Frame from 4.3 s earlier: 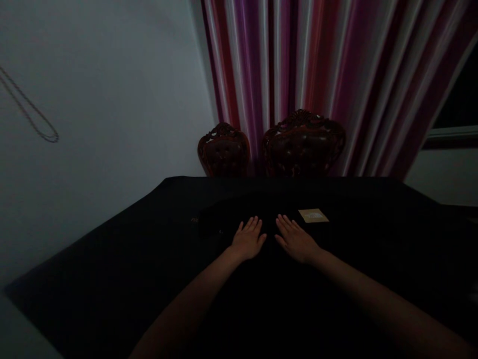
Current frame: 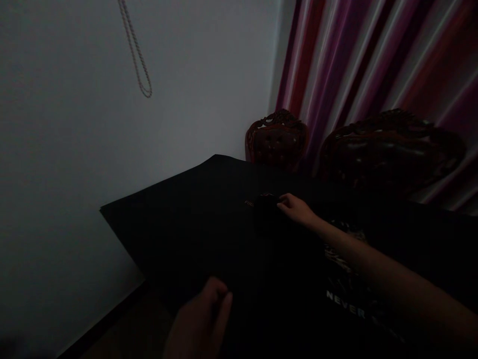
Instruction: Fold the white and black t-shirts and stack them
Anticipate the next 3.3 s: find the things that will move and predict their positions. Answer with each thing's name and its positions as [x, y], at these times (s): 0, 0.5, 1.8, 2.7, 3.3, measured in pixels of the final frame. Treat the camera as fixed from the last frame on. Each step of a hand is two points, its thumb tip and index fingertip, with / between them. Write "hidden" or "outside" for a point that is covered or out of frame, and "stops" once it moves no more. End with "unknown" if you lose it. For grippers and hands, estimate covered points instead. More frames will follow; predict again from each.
black t-shirt with graphic print: [329, 279] [316, 266] [330, 287] [324, 282] [320, 297]
left hand: [231, 280]/[232, 286] [264, 209]/[253, 211] [308, 241]/[311, 238] [307, 253]/[314, 248] [318, 281]/[323, 255]
right hand: [276, 205]/[277, 199] [274, 229]/[272, 219] [342, 226]/[342, 229] [364, 236]/[355, 227] [334, 263]/[336, 234]

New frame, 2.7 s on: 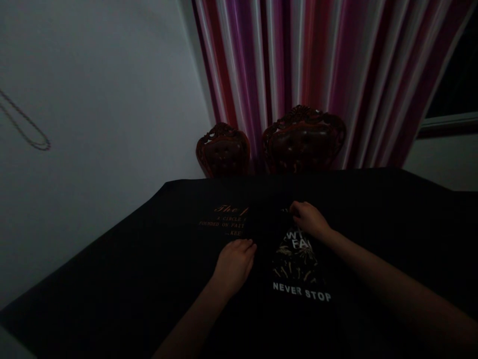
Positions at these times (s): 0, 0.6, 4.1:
black t-shirt with graphic print: [291, 269] [293, 285] [293, 285]
left hand: [252, 257]/[259, 248] [259, 283]/[261, 255] outside/[256, 341]
right hand: [298, 218]/[290, 213] [275, 256]/[274, 227] [444, 301]/[366, 296]

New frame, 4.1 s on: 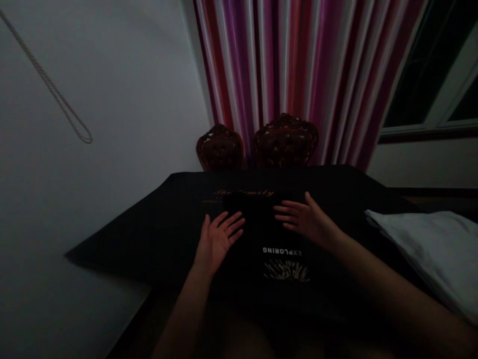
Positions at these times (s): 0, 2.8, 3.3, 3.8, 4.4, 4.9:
black t-shirt with graphic print: [273, 249] [244, 163] [190, 219] stops
black WE11DONE t-shirt: hidden hidden [188, 191] [190, 189] [280, 256] [305, 256]
white t-shirt with small logo: [433, 254] [239, 122] [199, 199] stops
left hand: [220, 227]/[236, 231] [247, 254]/[242, 241] [253, 252]/[244, 241] [250, 255]/[243, 241] [239, 243]/[244, 244] [276, 293]/[292, 268]
right hand: [301, 203]/[284, 213] [241, 144]/[246, 140] [211, 184]/[212, 186] [204, 182]/[203, 181] [334, 250]/[330, 254] [350, 282]/[325, 269]

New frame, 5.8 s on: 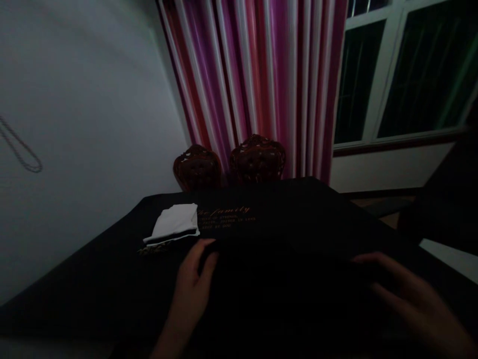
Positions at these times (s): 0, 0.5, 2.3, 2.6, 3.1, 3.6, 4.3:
black WE11DONE t-shirt: [284, 289] [286, 244] [284, 244] [274, 238] [245, 248] [242, 254] [237, 247]
left hand: [217, 251]/[219, 242] [210, 182]/[206, 180] [369, 281]/[354, 282] [310, 248]/[313, 258] [240, 277]/[240, 289] [216, 226]/[214, 225] [218, 229]/[217, 225]

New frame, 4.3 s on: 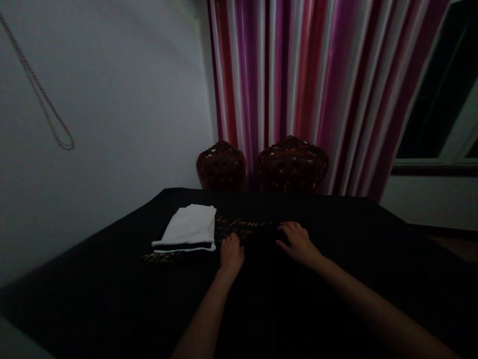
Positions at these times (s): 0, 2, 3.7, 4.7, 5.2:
black WE11DONE t-shirt: [265, 284] outside outside hidden hidden
white t-shirt with small logo: [189, 225] [189, 225] [189, 225] [189, 225] [181, 220]
right hand: [279, 240]/[278, 229] outside outside unknown

